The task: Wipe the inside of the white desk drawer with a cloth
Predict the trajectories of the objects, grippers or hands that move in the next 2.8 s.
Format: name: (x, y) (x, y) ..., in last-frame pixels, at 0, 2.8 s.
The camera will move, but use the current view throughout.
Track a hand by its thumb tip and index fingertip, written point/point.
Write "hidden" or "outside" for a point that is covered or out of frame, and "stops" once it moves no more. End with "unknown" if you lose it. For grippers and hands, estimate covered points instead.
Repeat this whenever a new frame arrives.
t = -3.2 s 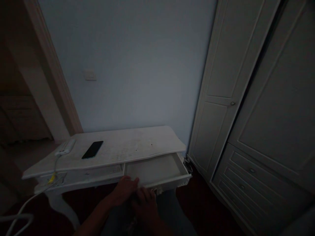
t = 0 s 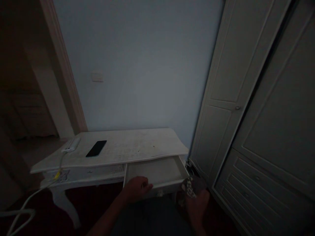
gray patterned cloth: (188, 189) (177, 180)
left hand: (151, 183)/(145, 188) (145, 169)/(145, 187)
right hand: (185, 186)/(193, 185) (174, 183)/(179, 179)

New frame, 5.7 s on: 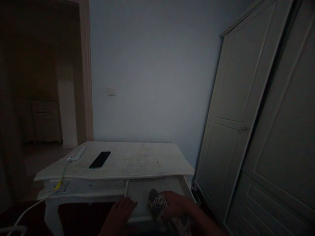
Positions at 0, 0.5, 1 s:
gray patterned cloth: (158, 203) (161, 203) (151, 204)
right hand: (164, 221)/(155, 210) (164, 219)/(161, 209) (156, 225)/(146, 214)

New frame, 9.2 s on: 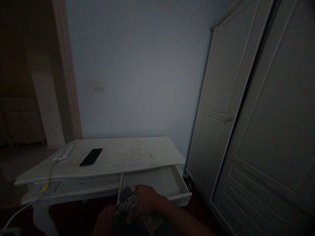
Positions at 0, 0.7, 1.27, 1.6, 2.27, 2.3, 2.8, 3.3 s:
gray patterned cloth: (128, 203) (153, 193) (154, 192) (154, 193) (154, 193) (154, 193) (167, 190) (162, 195)
left hand: (123, 212)/(119, 212) (143, 208)/(139, 202) (146, 205)/(140, 203) stops
right hand: (132, 222)/(135, 201) (158, 209)/(158, 196) (155, 209)/(156, 196) (155, 209)/(156, 197) (155, 208)/(156, 195) (156, 208)/(156, 196) (172, 205)/(171, 197) (166, 211)/(166, 197)

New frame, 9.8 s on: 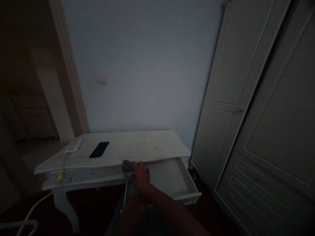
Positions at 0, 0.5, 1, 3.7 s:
gray patterned cloth: (128, 169) (150, 195) (182, 172) (161, 171)
white desk drawer: (161, 183) (159, 183) (158, 184) (155, 185)
right hand: (133, 178)/(131, 164) (153, 196)/(149, 193) (187, 173)/(179, 164) (164, 176)/(162, 166)

